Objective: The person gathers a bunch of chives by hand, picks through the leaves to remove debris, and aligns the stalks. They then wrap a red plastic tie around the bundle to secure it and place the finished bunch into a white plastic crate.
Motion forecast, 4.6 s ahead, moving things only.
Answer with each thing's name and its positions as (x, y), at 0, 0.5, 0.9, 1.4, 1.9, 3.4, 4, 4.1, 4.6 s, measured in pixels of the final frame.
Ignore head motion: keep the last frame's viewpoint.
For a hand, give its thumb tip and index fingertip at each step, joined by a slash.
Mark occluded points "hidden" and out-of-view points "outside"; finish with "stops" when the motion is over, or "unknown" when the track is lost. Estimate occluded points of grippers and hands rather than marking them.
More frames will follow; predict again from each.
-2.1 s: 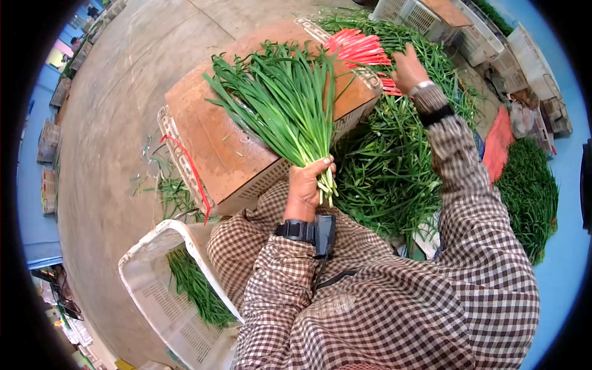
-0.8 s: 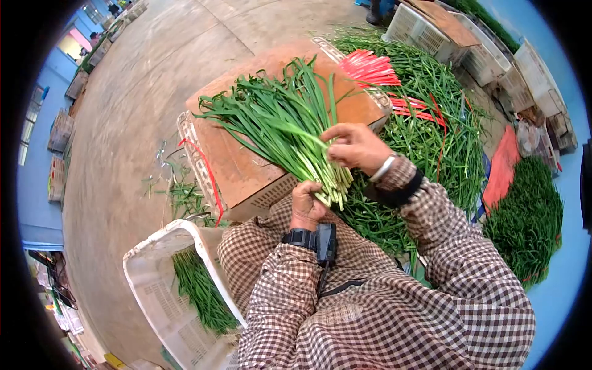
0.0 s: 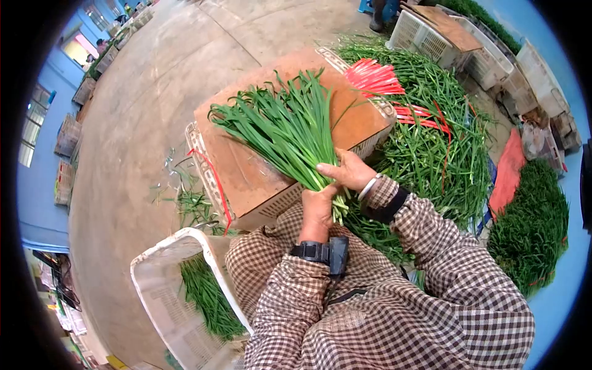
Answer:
bunch of green chives: (291, 137) (287, 140) (295, 112) (300, 132) (303, 129) (299, 147) stops
left hand: (336, 178)/(333, 171) (332, 179)/(326, 170) (332, 174)/(327, 165) (317, 171)/(322, 168) (338, 181)/(317, 178) (307, 182)/(319, 172) (305, 178)/(324, 166) (305, 178)/(323, 166) (307, 176)/(323, 171)
right hand: (318, 164)/(314, 148) (310, 185)/(313, 154) (316, 158)/(308, 156) (312, 157)/(311, 159) (318, 168)/(313, 163) (335, 170)/(328, 166) (343, 158)/(347, 157) (348, 152)/(351, 147) (330, 171)/(332, 169)

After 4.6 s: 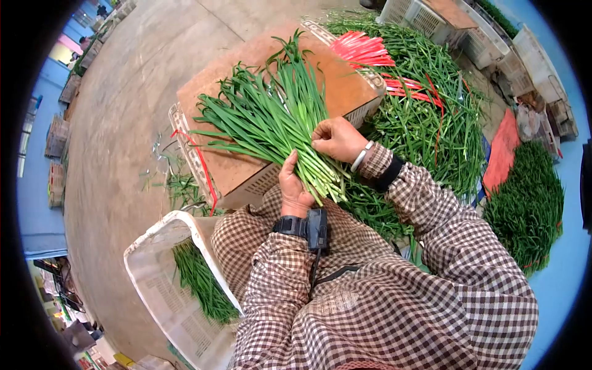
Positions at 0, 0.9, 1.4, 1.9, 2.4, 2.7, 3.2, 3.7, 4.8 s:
bunch of green chives: (280, 122) (271, 114) (282, 119) (284, 116) (302, 116) (270, 46) (235, 35) (283, 46) (283, 91)
left hand: (292, 148)/(308, 142) (299, 144)/(312, 140) (304, 145)/(317, 142) (301, 146)/(317, 140) (333, 170)/(344, 163) (274, 89)/(260, 63) (250, 58)/(253, 50) (252, 36)/(266, 37) (312, 149)/(311, 138)
right hand: (316, 142)/(317, 140) (312, 153)/(314, 148) (363, 151)/(358, 151) (326, 130)/(323, 149) (321, 148)/(297, 144) (273, 102)/(260, 61) (241, 93)/(233, 47) (271, 41)/(265, 43) (272, 81)/(270, 87)

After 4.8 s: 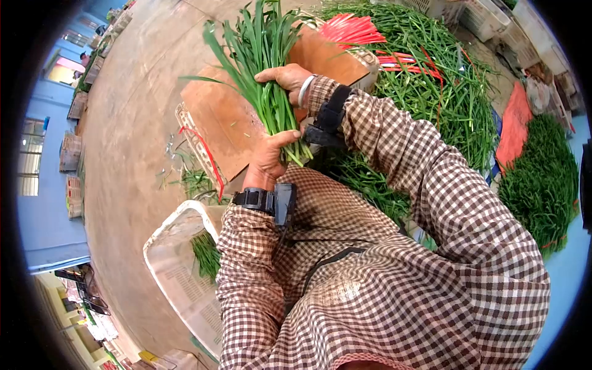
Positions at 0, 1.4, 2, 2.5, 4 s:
bunch of green chives: (265, 79) (279, 82) (276, 84) (273, 79) (284, 82)
left hand: (297, 129)/(297, 119) (301, 110)/(310, 107) (293, 108)/(308, 106) (289, 106)/(308, 102) (308, 129)/(313, 125)
right hand: (255, 71)/(256, 77) (315, 125)/(320, 122) (383, 95)/(384, 81) (307, 119)/(311, 109) (327, 147)/(328, 126)

